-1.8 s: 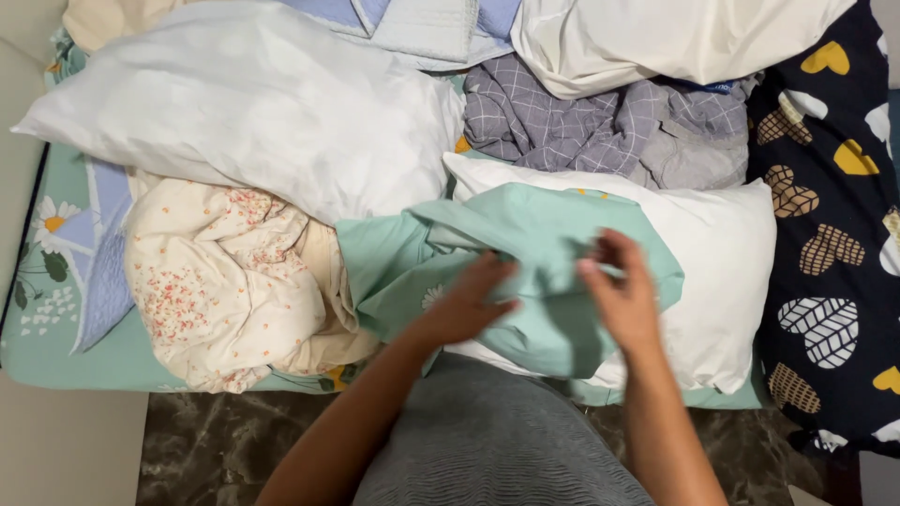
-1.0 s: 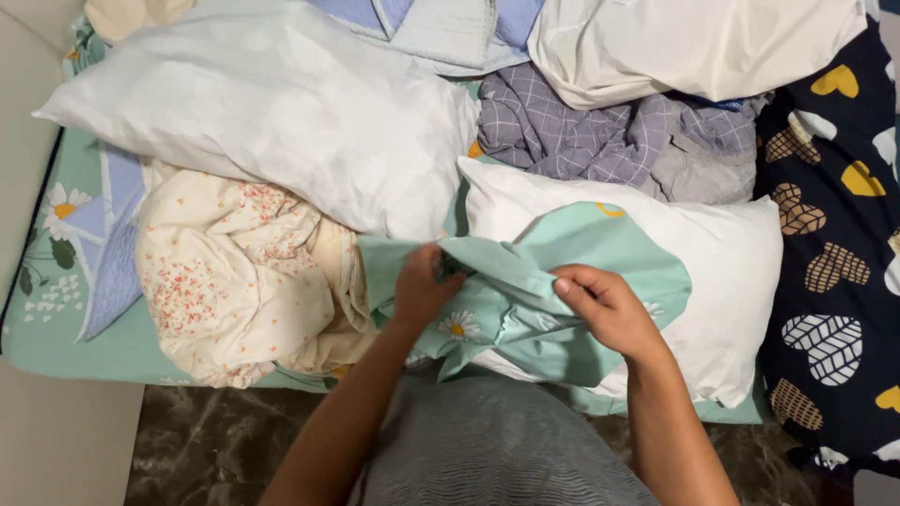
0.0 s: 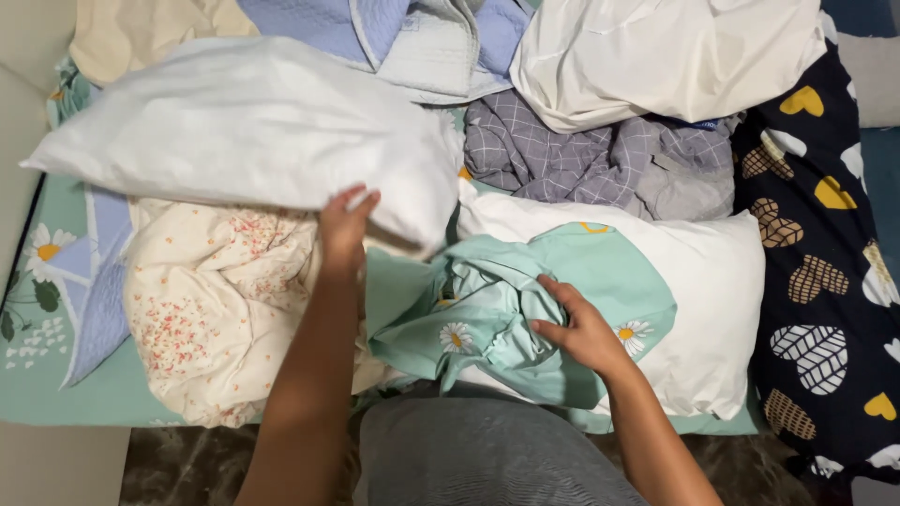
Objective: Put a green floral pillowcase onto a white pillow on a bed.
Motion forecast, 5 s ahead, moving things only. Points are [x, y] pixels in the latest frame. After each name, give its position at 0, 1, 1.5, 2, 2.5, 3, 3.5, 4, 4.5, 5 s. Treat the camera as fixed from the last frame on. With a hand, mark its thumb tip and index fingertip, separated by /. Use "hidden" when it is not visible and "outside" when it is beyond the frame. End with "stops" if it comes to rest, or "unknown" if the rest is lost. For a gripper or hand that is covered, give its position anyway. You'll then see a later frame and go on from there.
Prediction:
green floral pillowcase: [523, 309] [574, 311] [577, 299] [603, 300] [574, 256] [567, 175] [580, 190] [630, 251] [652, 265] [629, 245]
white pillow: [260, 134] [312, 286] [311, 252] [386, 309] [391, 258] [431, 256] [423, 241] [447, 252] [473, 262] [484, 271]
left hand: [379, 196]/[365, 186] [356, 401]/[339, 357] [427, 357]/[438, 288] [467, 325]/[479, 302] [470, 235]/[467, 211] [494, 212]/[484, 189] [497, 188]/[482, 170] [554, 307]/[547, 266] [568, 314]/[581, 273] [511, 249]/[522, 142]
right hand: [533, 326]/[535, 281] [538, 290]/[554, 242] [550, 300]/[550, 249] [538, 257]/[542, 202] [498, 341]/[440, 300] [566, 315]/[563, 261] [552, 343]/[556, 339] [567, 348]/[569, 345] [613, 230]/[627, 212] [616, 263]/[610, 256]

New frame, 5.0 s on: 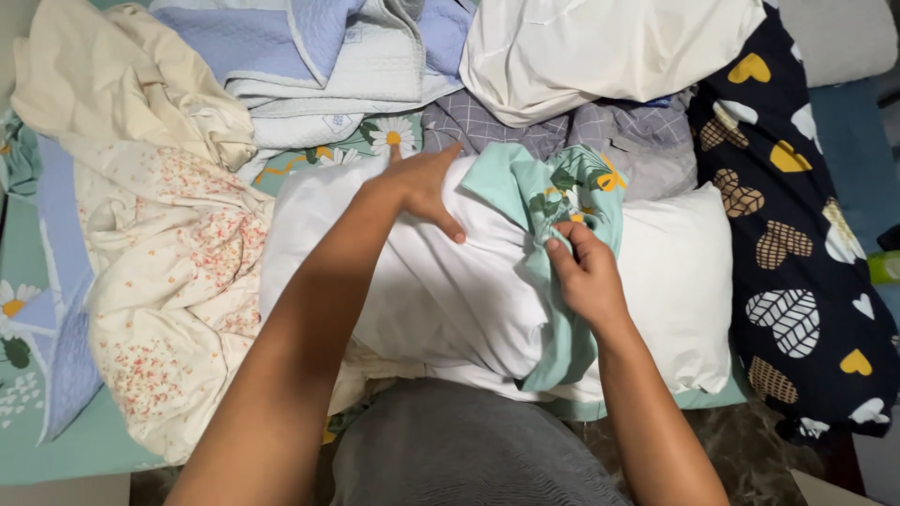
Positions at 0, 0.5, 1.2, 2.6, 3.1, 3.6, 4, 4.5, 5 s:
green floral pillowcase: [560, 225] [568, 229] [474, 190] [540, 185] [542, 111] [561, 166] [563, 162] [546, 148] [550, 139]
white pillow: [415, 260] [390, 279] [383, 278] [384, 259] [425, 277] [493, 300] [494, 302] [494, 300] [494, 286]
left hand: [455, 243]/[455, 143] [497, 288]/[487, 261] [408, 232]/[372, 202] [449, 249]/[436, 240] [568, 271]/[554, 280] [487, 230]/[485, 202] [457, 248]/[401, 195] [490, 283]/[487, 232] [450, 196]/[427, 183]
right hand: [550, 243]/[545, 238] [477, 189]/[474, 175] [493, 295]/[490, 267] [470, 241]/[484, 225] [543, 197]/[529, 188] [594, 262]/[589, 258] [603, 263]/[607, 249] [531, 178]/[515, 146] [526, 180]/[521, 166]

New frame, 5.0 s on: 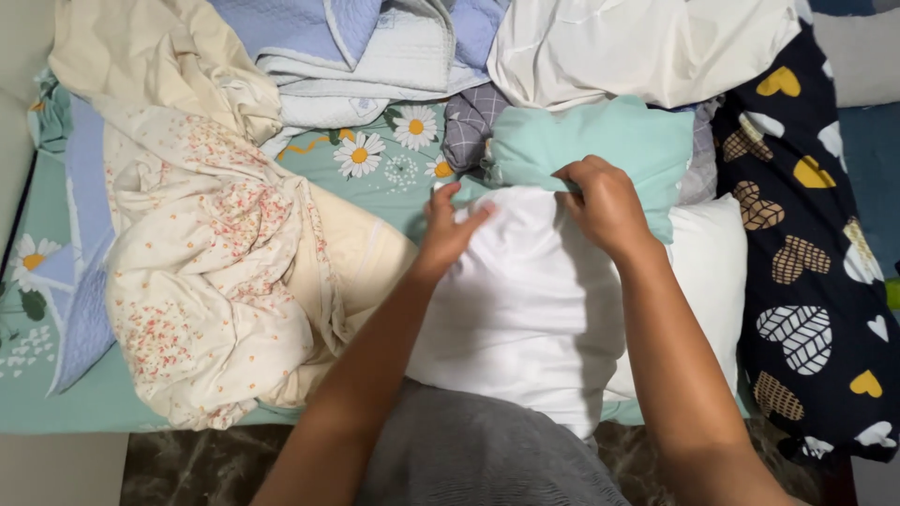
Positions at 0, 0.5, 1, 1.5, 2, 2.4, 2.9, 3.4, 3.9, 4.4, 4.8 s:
green floral pillowcase: [593, 152] [569, 157] [552, 161] [542, 173] [502, 190] [502, 177] [495, 178] [461, 187] [463, 182] [448, 184] [426, 184]
white pillow: [520, 295] [530, 306] [543, 294] [544, 315] [539, 298] [534, 301] [513, 309] [508, 320] [499, 318] [488, 322] [497, 326]
left hand: [482, 200]/[457, 186] [562, 254]/[498, 203] [476, 209]/[475, 193] [567, 278]/[570, 266] [472, 255]/[463, 222] [515, 222]/[493, 183] [523, 218]/[514, 181] [531, 222]/[529, 197] [495, 252]/[505, 194] [477, 196]/[483, 166] [477, 199]/[479, 198]
right hand: [565, 191]/[561, 176] [551, 189]/[553, 181] [512, 266]/[516, 248] [517, 246]/[526, 228] [488, 289]/[484, 275] [511, 279]/[507, 261] [552, 248]/[565, 222] [492, 293]/[503, 246] [474, 288]/[480, 248] [471, 246]/[500, 211] [443, 266]/[451, 239]

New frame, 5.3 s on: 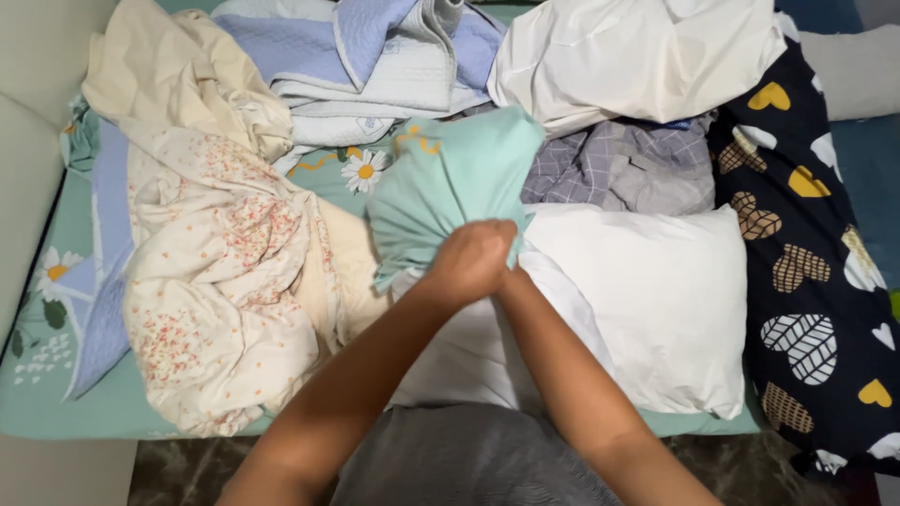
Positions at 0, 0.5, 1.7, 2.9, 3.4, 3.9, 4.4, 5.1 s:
green floral pillowcase: [450, 186] [465, 182] [438, 178] [441, 197] [442, 206] [452, 201] stops
white pillow: [492, 320] [487, 314] [503, 301] [508, 296] [497, 304] [504, 304] [507, 307] [505, 312]
left hand: [499, 258]/[503, 243] [437, 228]/[446, 210] [413, 246]/[406, 231] [519, 274]/[504, 260] [434, 247]/[400, 225] [422, 247]/[414, 245] [418, 251]/[408, 255] [383, 234]/[363, 226]
right hand: [451, 245]/[456, 218] [485, 250]/[484, 235] [450, 304]/[436, 281] [499, 246]/[489, 239] [482, 257]/[482, 237] [509, 245]/[513, 222] [536, 245]/[543, 224] [520, 260]/[519, 242]

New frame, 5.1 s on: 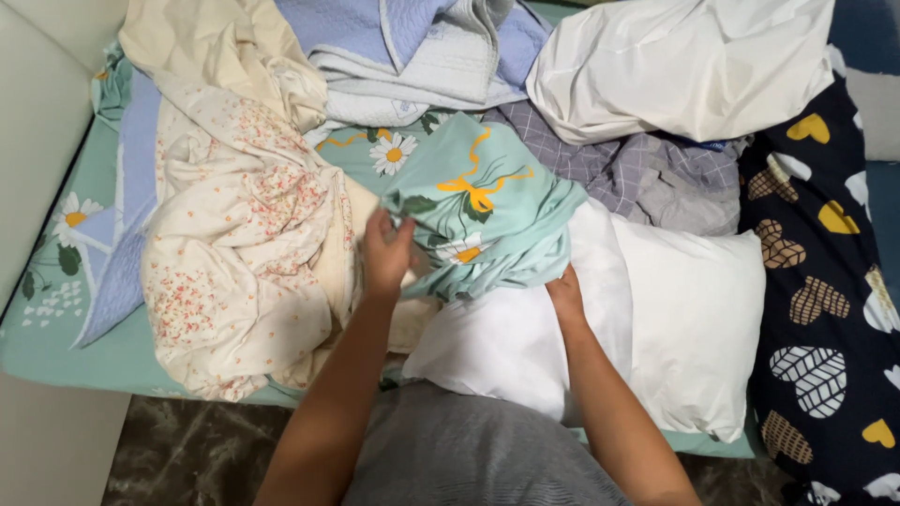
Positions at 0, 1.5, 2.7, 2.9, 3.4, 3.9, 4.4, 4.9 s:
green floral pillowcase: [481, 208] [465, 215] [451, 197] [452, 198] [441, 213] [437, 213] [438, 198] [483, 182]
left hand: [409, 227]/[389, 217] [450, 281]/[428, 259] [477, 237]/[455, 222] [479, 246]/[449, 215] [418, 261]/[414, 243] [464, 240]/[418, 230] [532, 247]/[516, 242] [444, 225]/[434, 231]
right hand: [540, 266]/[539, 248] [536, 263]/[539, 241] [472, 242]/[464, 233] [460, 237]/[455, 225] [435, 260]/[437, 236] [424, 276]/[422, 252] [447, 264]/[448, 252] [505, 230]/[495, 230]

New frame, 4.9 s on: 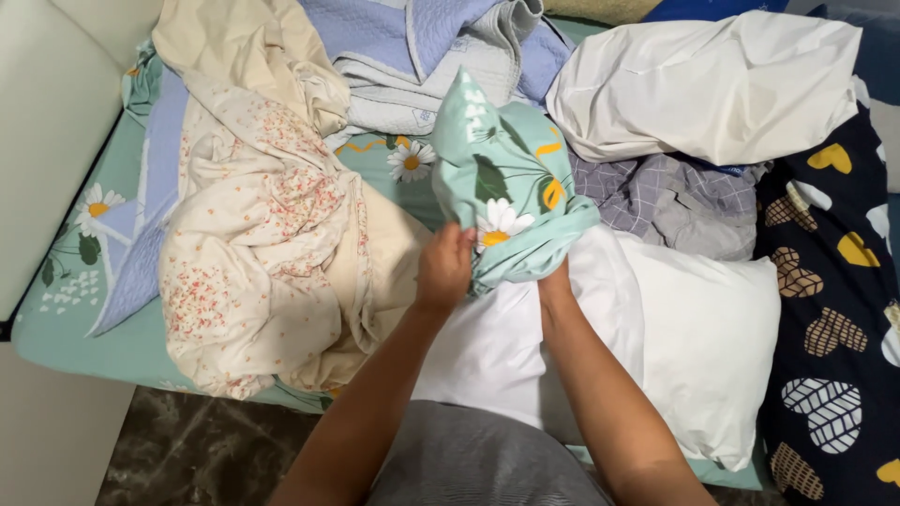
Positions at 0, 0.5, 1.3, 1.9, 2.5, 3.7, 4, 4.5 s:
green floral pillowcase: [509, 190] [506, 205] [460, 220] [464, 220] [438, 235] [467, 186] [446, 190] [437, 203]
white pillow: [532, 320] [524, 327] [526, 321] [508, 339] [539, 318] [524, 317] stops
left hand: [468, 231]/[456, 236] [439, 204]/[404, 182] [408, 253]/[404, 241] [366, 251]/[359, 226] [484, 211]/[454, 176] [528, 231]/[552, 192] [489, 193]/[493, 180] [499, 223]/[500, 217]
right hand: [525, 238]/[515, 237] [548, 224]/[531, 226] [488, 286]/[483, 249] [599, 218]/[584, 211] [489, 290]/[486, 265] [518, 227]/[525, 201] [475, 223]/[486, 205] [442, 234]/[446, 214]

